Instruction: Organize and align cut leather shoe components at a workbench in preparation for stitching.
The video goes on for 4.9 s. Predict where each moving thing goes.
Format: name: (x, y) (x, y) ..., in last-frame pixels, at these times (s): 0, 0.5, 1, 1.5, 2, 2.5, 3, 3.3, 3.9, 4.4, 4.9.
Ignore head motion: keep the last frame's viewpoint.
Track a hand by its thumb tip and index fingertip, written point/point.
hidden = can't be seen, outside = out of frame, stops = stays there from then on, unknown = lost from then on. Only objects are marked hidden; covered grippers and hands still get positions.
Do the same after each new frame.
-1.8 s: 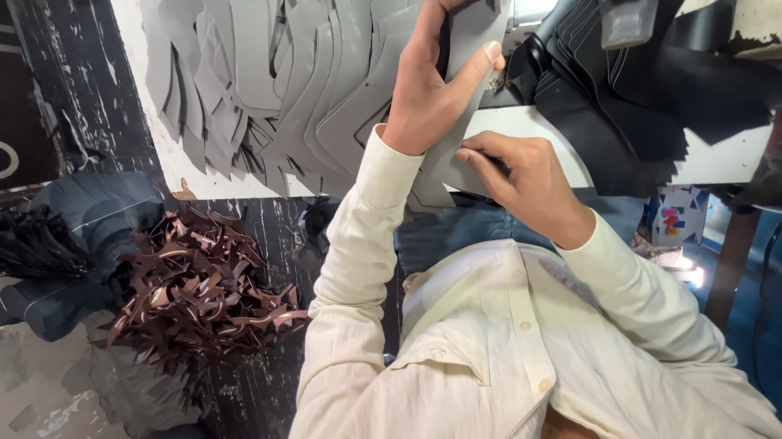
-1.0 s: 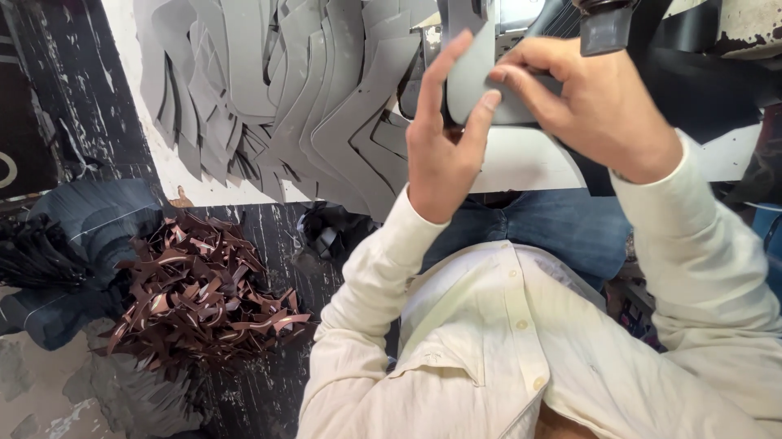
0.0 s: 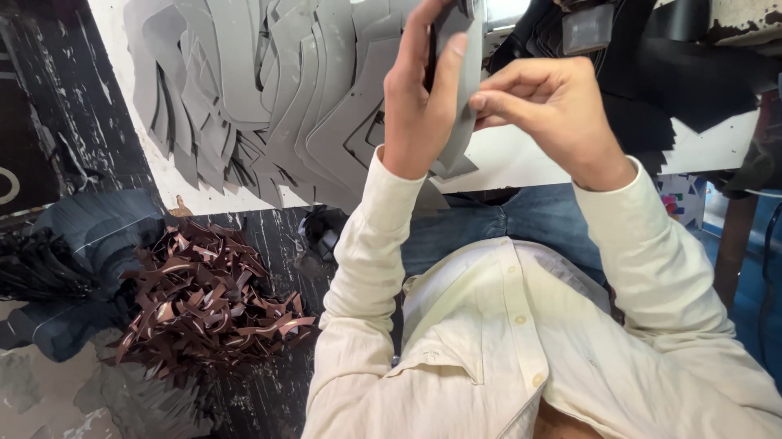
grey curved leather piece: (464, 88) (451, 61) (452, 42) (476, 26) hidden hidden hidden hidden hidden hidden hidden
black curved leather piece: (433, 61) (416, 65) (415, 49) (426, 25) hidden hidden hidden hidden hidden hidden hidden
grey curved leather piece: hidden hidden hidden hidden hidden (356, 102) (319, 107) (317, 120) (427, 124) (451, 157) (455, 134)
black curved leather piece: hidden hidden hidden hidden hidden hidden hidden (641, 49) (500, 92) (427, 166) (433, 73)
left hand: (451, 41)/(444, 12) (444, 59)/(438, 18) (447, 47)/(444, 15) outside/(449, 6) (393, 77)/(379, 50) (351, 135)/(320, 119) (314, 131)/(298, 121) (312, 129)/(314, 122) (408, 154)/(412, 138) (416, 99)/(445, 75) (449, 81)/(455, 50)
right hand: (483, 98)/(476, 95) (477, 64)/(474, 64) (475, 52)/(470, 52) (506, 41)/(498, 43) outside outside (627, 56)/(658, 50) (664, 46)/(669, 44) (477, 145)/(474, 141) (480, 201)/(469, 190) (444, 191)/(442, 187)

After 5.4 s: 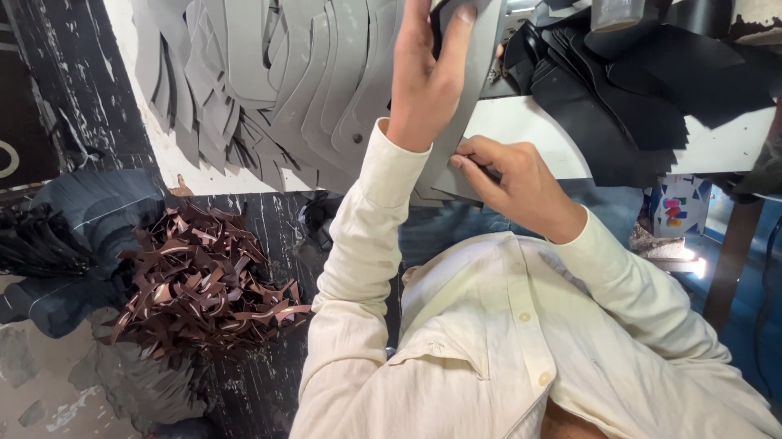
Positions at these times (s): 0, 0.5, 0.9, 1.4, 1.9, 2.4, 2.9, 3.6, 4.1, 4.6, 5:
grey curved leather piece: (455, 128) (464, 121) (488, 98) (510, 53) (519, 76) (488, 53) (487, 31) hidden hidden hidden hidden
black curved leather piece: (436, 30) (448, 31) (454, 54) (461, 74) outside (456, 31) (449, 32) hidden hidden hidden hidden
grey curved leather piece: hidden hidden hidden hidden hidden hidden hidden hidden (371, 110) (451, 123) (474, 146)
black curved leather piece: hidden hidden hidden hidden hidden hidden hidden (623, 39) (588, 70) (451, 174) (452, 209)
left hand: (468, 18)/outside (493, 26)/outside (495, 41)/(474, 5) (498, 63)/(476, 26) outside (480, 24)/outside (479, 37)/outside (462, 2)/outside (347, 90)/(337, 79) (436, 128)/(443, 108) (460, 89)/(482, 64)
right hand: (461, 164)/(458, 158) (480, 141)/(478, 134) (508, 95)/(505, 88) (558, 32)/(564, 28) (535, 59)/(537, 53) (508, 76)/(501, 75) (514, 42)/(508, 42) (659, 40)/(681, 25) (621, 68)/(621, 53) (466, 143)/(461, 136) (494, 201)/(487, 185)

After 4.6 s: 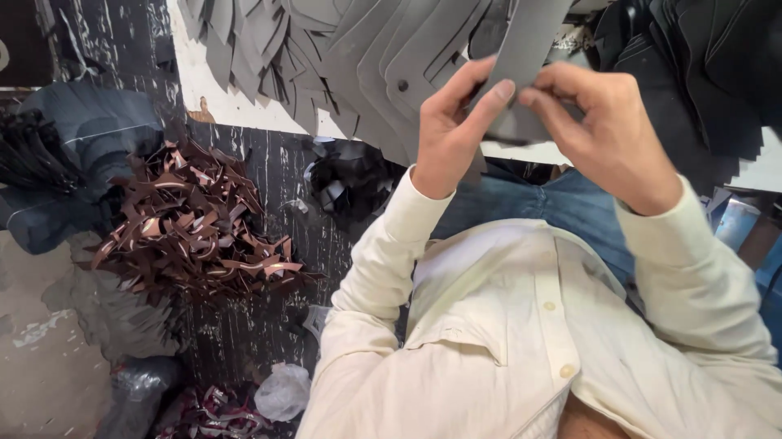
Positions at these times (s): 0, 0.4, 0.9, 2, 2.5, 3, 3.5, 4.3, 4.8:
grey curved leather piece: (516, 79) (540, 107) (527, 116) (523, 91) (519, 94) (556, 76) (606, 17) (579, 37) outside
black curved leather piece: (503, 137) (501, 174) (479, 173) (521, 8) (523, 1) outside (546, 41) outside outside
left hand: (498, 83)/(507, 63) (548, 33)/(576, 8) (555, 25)/outside (564, 5)/outside outside outside (590, 39)/outside outside outside
right hand: (530, 103)/(524, 95) (544, 173)/(538, 155) (527, 169)/(512, 162) (499, 149)/(489, 147) (525, 122)/(520, 115) (582, 83)/(573, 73) (660, 0)/outside (603, 40)/(594, 37) (600, 24)/(585, 25)

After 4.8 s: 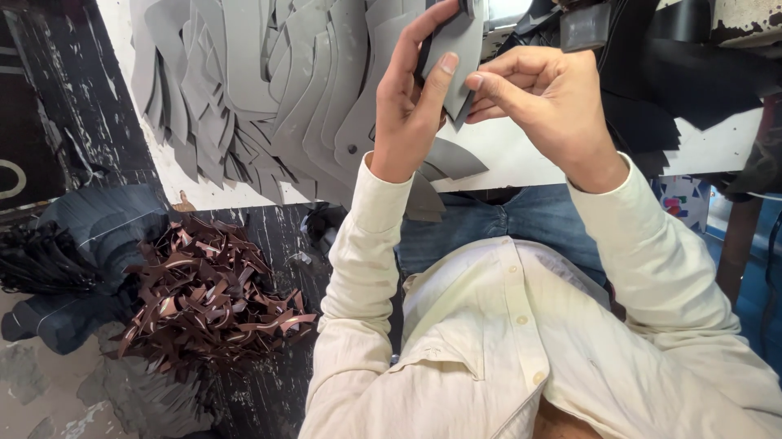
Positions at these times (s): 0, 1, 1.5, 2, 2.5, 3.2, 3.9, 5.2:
grey curved leather piece with dark dot: (353, 145) (353, 145) (353, 145) (353, 145) (353, 145) (340, 131) (407, 180) (393, 169)
black curved leather piece: hidden hidden hidden hidden hidden (541, 58) (419, 130) (375, 79)
stack of black leather pieces: (629, 91) (629, 91) (629, 91) (523, 98) (509, 88) (560, 113) stops
left hand: (450, 58)/(444, 15) (421, 11)/(414, 1) (410, 23)/outside (383, 133)/(375, 126) (381, 133)/(374, 125) (337, 133)/(317, 119) (366, 127)/(385, 116) (410, 64)/(404, 45)
right hand: (480, 79)/(472, 79) (591, 98)/(630, 41) (614, 85)/(620, 47) (512, 98)/(539, 29) (518, 93)/(518, 31) (568, 62)/(574, 50) (437, 200)/(428, 192) (399, 190)/(395, 184)

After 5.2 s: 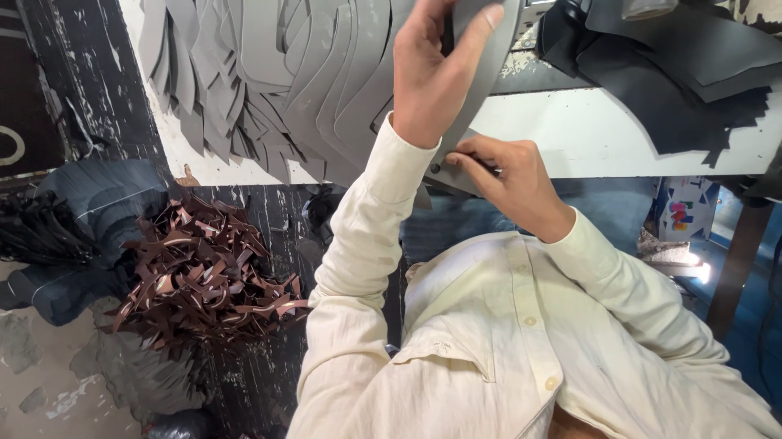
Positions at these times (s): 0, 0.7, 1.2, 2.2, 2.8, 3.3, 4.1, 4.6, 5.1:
grey curved leather piece with dark dot: (455, 137) (481, 123) (501, 62) (516, 71) (504, 43) (498, 25) hidden hidden hidden
black curved leather piece: (448, 34) (463, 28) (471, 97) (477, 30) (466, 31) (458, 44) hidden hidden hidden
grey curved leather piece: hidden hidden hidden hidden hidden hidden (367, 115) (355, 92) (480, 92)
black curved leather piece: hidden hidden hidden hidden hidden hidden (626, 17) (651, 31) (444, 74)
left hand: (492, 18)/outside (503, 13)/outside (506, 78)/(493, 35) (501, 6)/outside (490, 15)/outside (489, 44)/outside (484, 11)/outside (353, 116)/(332, 99) (462, 115)/(471, 102)
right hand: (458, 160)/(453, 154) (500, 122)/(494, 116) (539, 52)/(542, 48) (530, 70)/(525, 67) (519, 69)/(510, 69) (523, 51)/(514, 53) (667, 4)/outside (708, 11)/(698, 20) (494, 133)/(486, 122)

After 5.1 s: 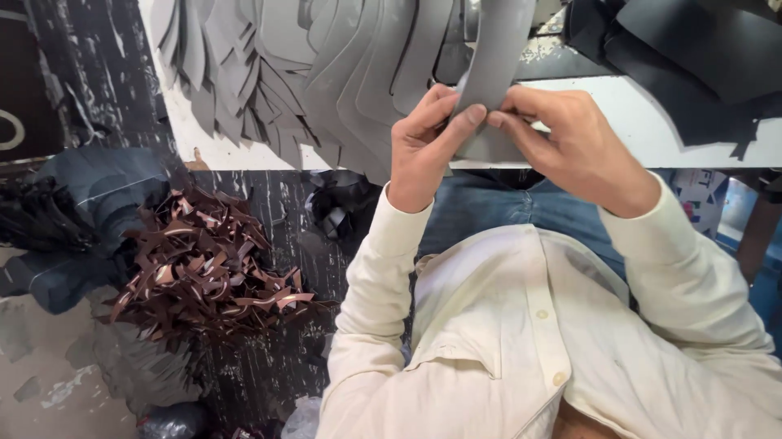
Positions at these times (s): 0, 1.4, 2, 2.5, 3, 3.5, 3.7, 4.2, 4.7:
grey curved leather piece: (489, 85) (487, 102) (509, 59) (552, 12) (514, 54) (513, 25) (516, 14) outside hidden
black curved leather piece: (452, 67) (472, 14) (478, 92) (486, 32) outside (467, 32) (467, 29) outside hidden
grey curved leather piece: (413, 73) (413, 73) (413, 73) (413, 73) (413, 73) (413, 73) (413, 73) (413, 73) (445, 29)
left hand: (469, 109)/(478, 96) (521, 15)/outside (516, 65)/(503, 15) (519, 19)/outside outside (499, 37)/outside (500, 35)/outside outside (449, 57)/(414, 26)
right hand: (502, 127)/(493, 116) (493, 128)/(488, 122) (545, 57)/(544, 50) (609, 1)/outside (531, 61)/(525, 56) (528, 55)/(519, 57) (530, 46)/(522, 49) (567, 7)/(555, 12) (714, 28)/(718, 27)

